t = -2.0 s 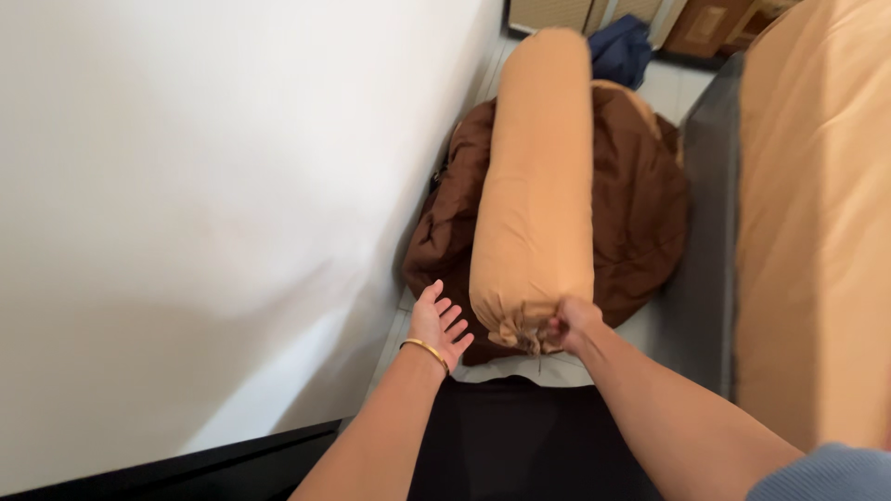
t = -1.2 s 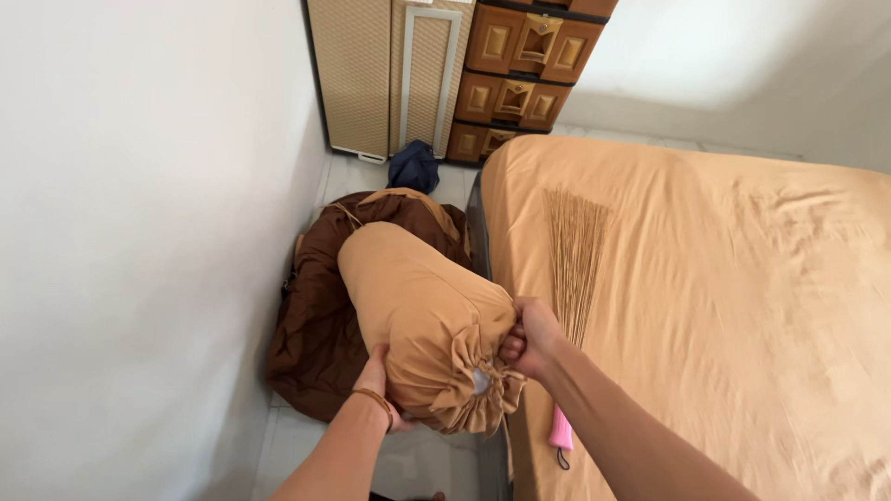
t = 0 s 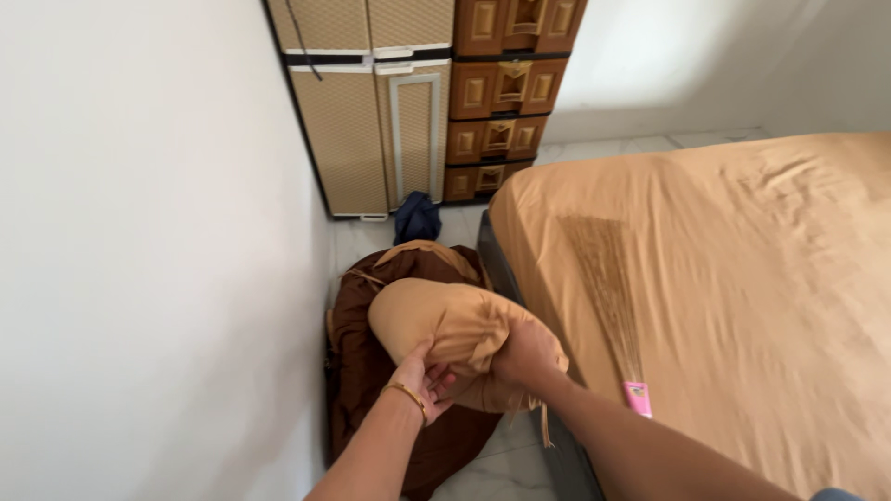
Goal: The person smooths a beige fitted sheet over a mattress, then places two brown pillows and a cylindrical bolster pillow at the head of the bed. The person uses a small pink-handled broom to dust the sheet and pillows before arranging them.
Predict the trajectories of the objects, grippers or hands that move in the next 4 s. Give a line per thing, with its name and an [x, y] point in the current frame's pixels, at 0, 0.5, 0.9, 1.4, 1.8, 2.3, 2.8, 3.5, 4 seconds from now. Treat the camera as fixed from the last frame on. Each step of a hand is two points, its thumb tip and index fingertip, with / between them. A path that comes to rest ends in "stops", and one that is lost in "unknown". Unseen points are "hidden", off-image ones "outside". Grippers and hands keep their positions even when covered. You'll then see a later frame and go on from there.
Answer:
beige cylindrical bolster pillow: [457, 334] [561, 303] [883, 481] outside outside outside outside outside outside
left hand: [429, 338]/[443, 357] [437, 353]/[501, 398] [644, 396]/[705, 395] outside outside outside outside outside outside
right hand: [488, 353]/[504, 341] [733, 298]/[724, 282] outside outside outside outside outside outside outside

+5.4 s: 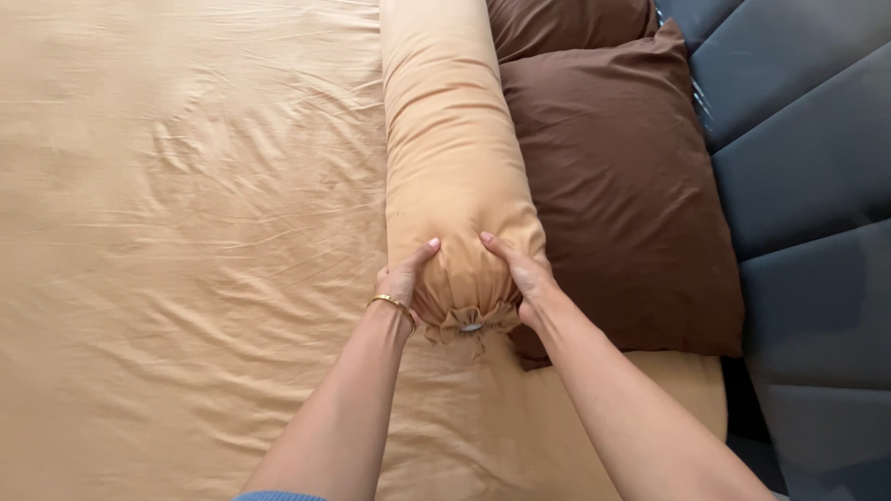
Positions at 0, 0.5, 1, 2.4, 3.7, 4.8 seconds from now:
left hand: [439, 245]/[414, 257] [454, 242]/[442, 275] [452, 223]/[405, 215] [283, 420]/[294, 408] outside outside
right hand: [481, 237]/[508, 239] [486, 225]/[486, 231] [520, 181]/[525, 176] [417, 422]/[423, 425] outside outside

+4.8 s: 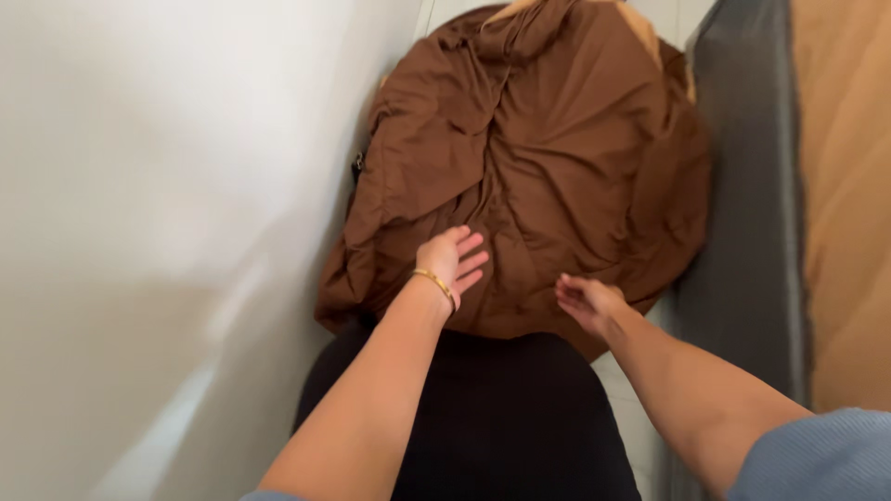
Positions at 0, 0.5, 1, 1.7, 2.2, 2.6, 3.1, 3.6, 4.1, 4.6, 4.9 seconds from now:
brown comforter with tan lining: [522, 174] [522, 174] [515, 179] [711, 372] [661, 438] [628, 354] [636, 367] [626, 377] [714, 434] outside outside
left hand: [460, 229]/[468, 230] [468, 232]/[473, 230] [473, 268]/[458, 260] unknown
right hand: [566, 275]/[561, 279] [566, 288]/[582, 304] [552, 268]/[569, 272] unknown

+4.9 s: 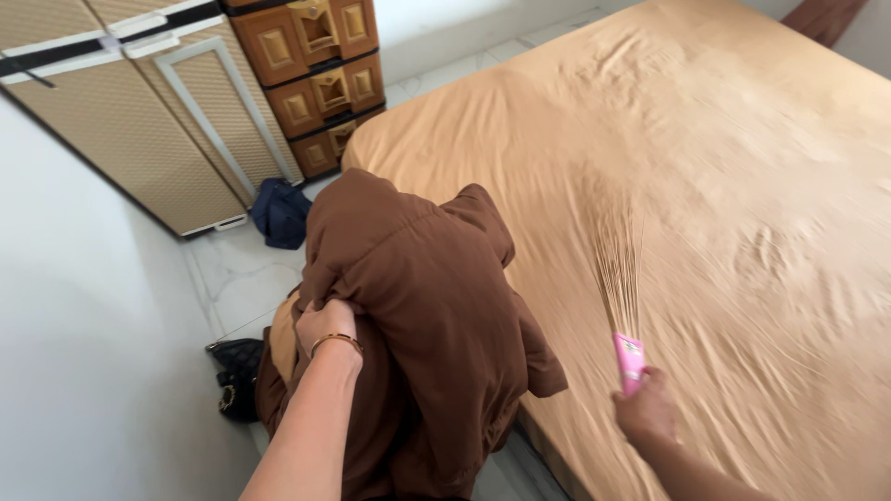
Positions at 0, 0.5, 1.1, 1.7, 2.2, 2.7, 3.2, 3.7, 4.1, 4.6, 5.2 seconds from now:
brown comforter with tan lining: [411, 341] [403, 319] [287, 230] [219, 161] [269, 36] outside outside outside outside outside outside
small pink-handled stick broom: [621, 295] [591, 286] [591, 286] [591, 286] hidden hidden hidden hidden hidden hidden hidden
left hand: [348, 310]/[347, 297] [335, 280]/[329, 263] [208, 177]/[194, 162] [201, 50]/[203, 47] [175, 55]/[192, 109] outside/[239, 17] outside outside outside outside outside
right hand: [616, 393]/[652, 371] [473, 352]/[524, 288] [286, 217]/[343, 167] [230, 125]/[277, 120] outside outside outside outside outside outside outside

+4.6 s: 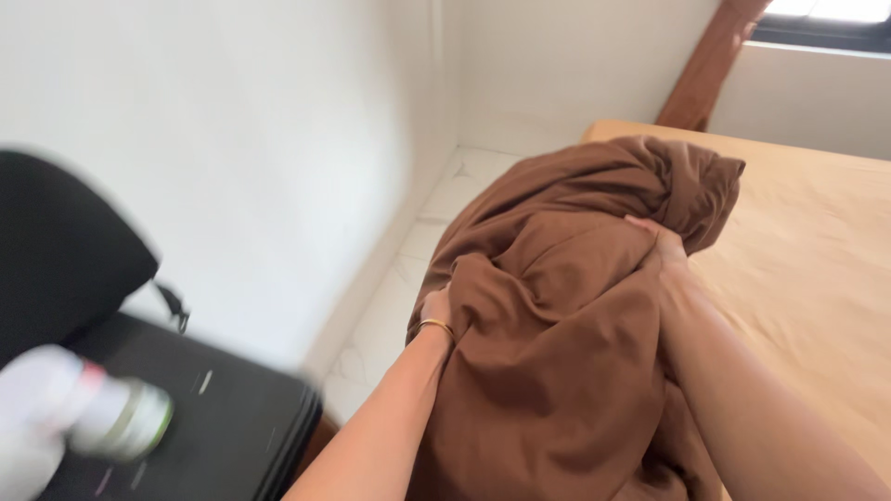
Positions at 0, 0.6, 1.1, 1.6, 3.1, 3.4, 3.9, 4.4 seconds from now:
brown comforter with tan lining: [564, 320] [521, 237] [521, 204] [522, 123] [461, 108] [449, 130] [443, 125] [438, 114]
left hand: [452, 285]/[459, 302] [428, 180]/[432, 201] [448, 139]/[449, 160] [456, 67]/[456, 87] [507, 100]/[490, 123] [472, 77]/[473, 93] [445, 29]/[441, 41] [465, 113]/[436, 110]
right hand: [628, 217]/[610, 225] [574, 188]/[565, 207] [571, 157]/[565, 176] [548, 64]/[546, 81] [499, 50]/[494, 51] [519, 66]/[524, 76] [475, 166]/[496, 155] [507, 50]/[500, 55]

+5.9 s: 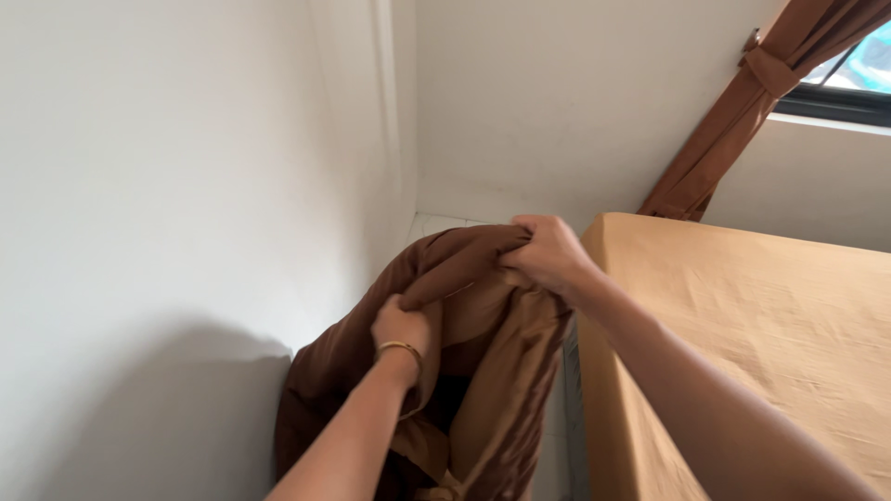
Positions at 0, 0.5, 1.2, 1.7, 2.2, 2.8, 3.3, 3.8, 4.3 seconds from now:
brown comforter with tan lining: [439, 362] [448, 327] [423, 367] [447, 359] [413, 356] [444, 400] [431, 404] [439, 386] [437, 380]
left hand: [414, 308]/[413, 295] [378, 362]/[385, 364] [378, 225]/[380, 238] [445, 236]/[442, 233] [278, 190]/[277, 199] [489, 356]/[487, 317] [453, 300]/[475, 252] [401, 274]/[415, 248] [410, 313]/[447, 271]
right hand: [504, 257]/[504, 255] [559, 189]/[544, 177] [524, 374]/[471, 362] [443, 371]/[483, 360] [543, 274]/[542, 288] [526, 339]/[529, 325] [494, 375]/[476, 345] [615, 355]/[606, 356] [616, 343]/[607, 353]

